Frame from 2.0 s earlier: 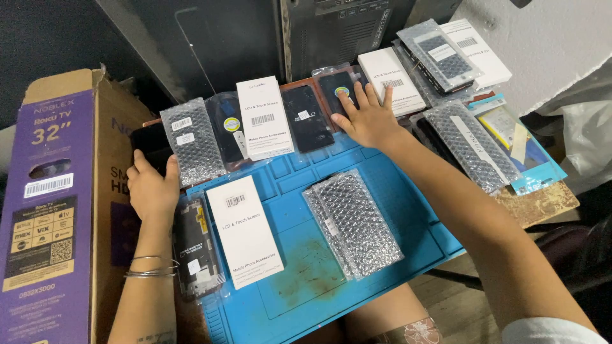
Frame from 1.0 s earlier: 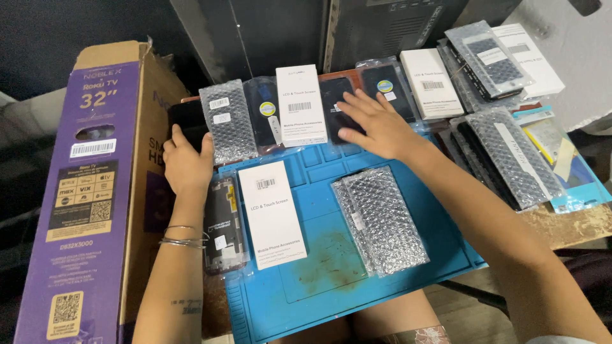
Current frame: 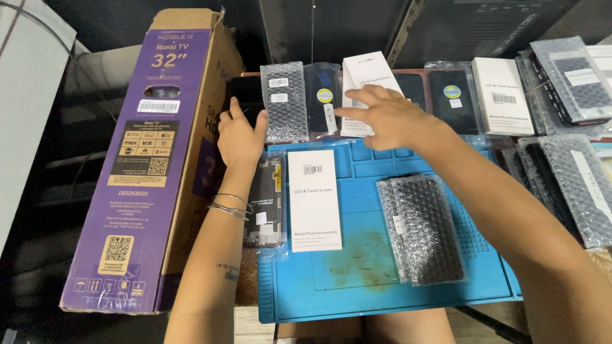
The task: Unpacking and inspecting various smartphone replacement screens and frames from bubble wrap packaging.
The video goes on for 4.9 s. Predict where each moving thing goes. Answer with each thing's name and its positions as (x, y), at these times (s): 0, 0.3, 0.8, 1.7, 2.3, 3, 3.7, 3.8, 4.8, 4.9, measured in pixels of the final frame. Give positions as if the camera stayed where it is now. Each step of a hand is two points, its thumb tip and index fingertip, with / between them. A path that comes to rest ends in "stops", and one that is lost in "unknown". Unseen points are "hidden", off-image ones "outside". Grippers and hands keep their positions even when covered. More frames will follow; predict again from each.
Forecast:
white LCD screen box: (373, 88) (374, 87) (355, 95) (352, 86) (363, 84) (373, 75) stops
left hand: (264, 112)/(232, 100) (264, 111)/(231, 99) (265, 111)/(232, 99) (264, 112)/(232, 100) (263, 112)/(231, 100) (262, 111)/(230, 98) (267, 120)/(271, 105) (270, 119)/(271, 105) (243, 140)/(239, 133) (276, 211)/(261, 173)
right hand: (367, 140)/(342, 115) (369, 142)/(341, 107) (358, 153)/(334, 106) (380, 120)/(342, 108) (362, 124)/(342, 91) (312, 122)/(306, 81) (313, 139)/(312, 94) (312, 138)/(313, 93) (317, 164)/(307, 134) (314, 240)/(297, 188)

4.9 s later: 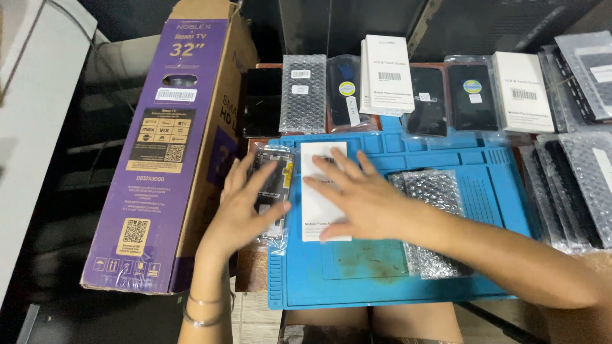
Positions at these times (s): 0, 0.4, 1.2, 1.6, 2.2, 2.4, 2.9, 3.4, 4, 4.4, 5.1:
black phone screen with metal frame and orange flex cable: (436, 218) (436, 218) (431, 313) (472, 263) (396, 146) (337, 134) (411, 116) (451, 126) (476, 82) (467, 131) (498, 166)
clear bubble wrap sleeve: (436, 218) (436, 218) (448, 328) (519, 305) (449, 159) (475, 147) (496, 222) stops
left hand: (287, 199)/(273, 162) (301, 208)/(290, 177) (412, 321)/(411, 306) (410, 315)/(420, 314) (359, 158)/(356, 162) (307, 135)/(312, 142) (384, 93)/(374, 114) (407, 86)/(410, 14) (498, 114)/outside (474, 123)/(453, 13) (538, 151)/(529, 67)
right hand: (324, 230)/(309, 178) (342, 268)/(332, 208) (456, 341)/(463, 327) (537, 297)/(548, 295) (472, 151)/(495, 135) (509, 142)/(527, 131) (497, 175)/(480, 119) (570, 136)/(576, 122) (457, 167)/(576, 69) (498, 168)/(561, 94) (532, 181)/(549, 150)

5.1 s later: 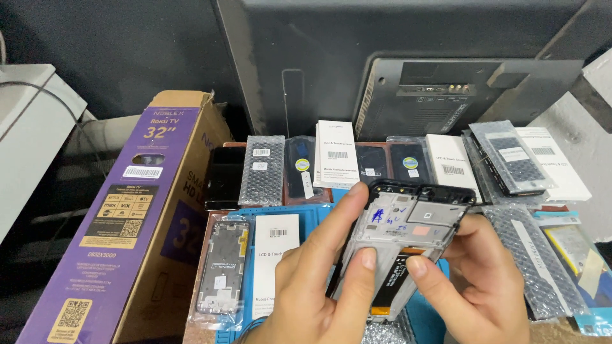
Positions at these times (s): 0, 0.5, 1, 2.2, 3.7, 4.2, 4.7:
black phone screen with metal frame and orange flex cable: (397, 248) (397, 260) (395, 263) (395, 242) (394, 197) (501, 156) (504, 158)
left hand: (366, 254)/(357, 190) (378, 266)/(347, 205) (378, 264)/(345, 208) (442, 294)/(427, 232) (370, 218)/(394, 228) (405, 304)/(397, 324) (347, 287)/(375, 309)
right hand: (414, 265)/(425, 237) (414, 283)/(422, 247) (412, 286)/(419, 249) (416, 263)/(415, 226) (425, 220)/(428, 182) (529, 176)/(544, 160) (530, 190)/(555, 170)

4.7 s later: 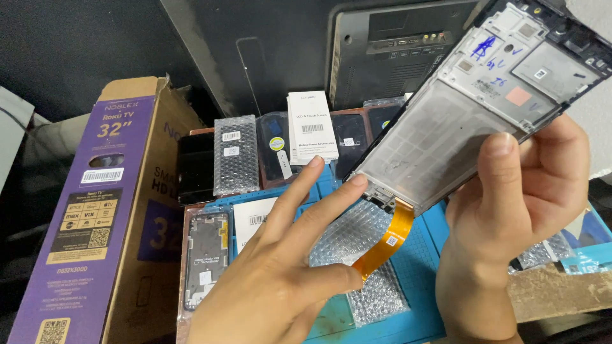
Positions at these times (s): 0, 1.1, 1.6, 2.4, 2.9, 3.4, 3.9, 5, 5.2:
black phone screen with metal frame and orange flex cable: (475, 107) (381, 157) (366, 132) (364, 129) (360, 133) (371, 150) (334, 130) (398, 125) (386, 125)
left hand: (316, 272)/(346, 291) (344, 227)/(340, 170) (347, 206)/(332, 172) (337, 201)/(325, 169) (343, 186)/(319, 156) (351, 192)/(323, 177) (326, 173)/(319, 154) (373, 198)/(358, 163) (356, 195)/(342, 170)
right hand: (504, 141)/(531, 114) (407, 185)/(425, 143) (387, 193)/(391, 125) (363, 213)/(356, 159) (341, 203)/(358, 138) (353, 208)/(355, 168) (365, 187)/(400, 152) (421, 186)/(437, 177) (407, 183)/(420, 158)

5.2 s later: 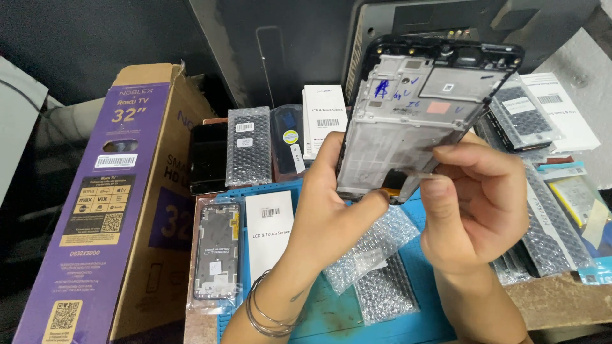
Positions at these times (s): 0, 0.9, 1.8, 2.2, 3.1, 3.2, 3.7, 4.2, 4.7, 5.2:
black phone screen with metal frame and orange flex cable: (418, 119) (436, 231) (355, 99) (366, 112) (377, 104) (397, 109) (414, 121) (419, 104) (341, 97) (365, 122)
left hand: (380, 191)/(367, 164) (341, 192)/(346, 165) (369, 153)/(349, 130) (371, 158)/(354, 139) (398, 173)/(377, 141) (400, 177)/(383, 138) (405, 192)/(397, 153) (394, 169)/(374, 120) (353, 150)/(337, 121) (343, 152)/(342, 128)
right hand: (438, 181)/(451, 156) (373, 185)/(358, 144) (366, 161)/(362, 143) (364, 162)/(367, 136) (400, 135)/(390, 141) (410, 127)/(415, 161) (432, 123)/(422, 134) (432, 116)/(447, 166) (362, 179)/(354, 126) (372, 155)/(421, 96)

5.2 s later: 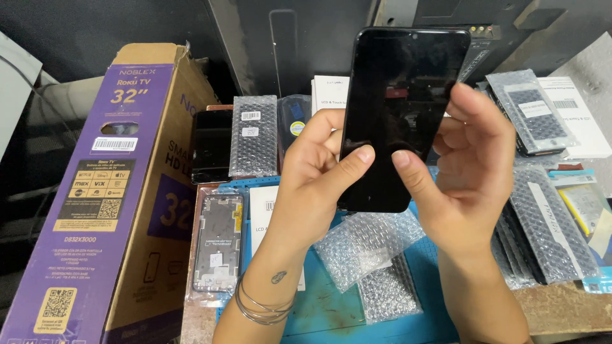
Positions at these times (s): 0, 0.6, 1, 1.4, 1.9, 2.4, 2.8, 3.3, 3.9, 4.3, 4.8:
black phone screen with metal frame and orange flex cable: (397, 119) (499, 106) (531, 129) (539, 176) (462, 259) (420, 239) (399, 255) (358, 223) (340, 193) (335, 177) (443, 125)
clear bubble wrap sleeve: (368, 246) (368, 246) (369, 224) (344, 152) (329, 135) (284, 126) (271, 133) (291, 147) (269, 142) (268, 135) (337, 123)
left hand: (372, 151)/(371, 125) (424, 226)/(374, 125) (392, 257)/(396, 186) (317, 115)/(323, 114) (289, 104)/(318, 105) (234, 106)/(264, 95) (225, 114)/(265, 100) (225, 118)/(305, 95) (220, 141)/(264, 90) (243, 145)/(258, 90) (371, 171)/(344, 78)
right hand: (401, 155)/(461, 94) (540, 112)/(546, 128) (607, 133)/outside (581, 232)/(579, 243) (581, 286)/(508, 250) (500, 282)/(450, 237) (474, 279)/(417, 242) (450, 234)/(427, 226) (407, 183)/(406, 179) (413, 177)/(416, 176) (462, 149)/(488, 131)

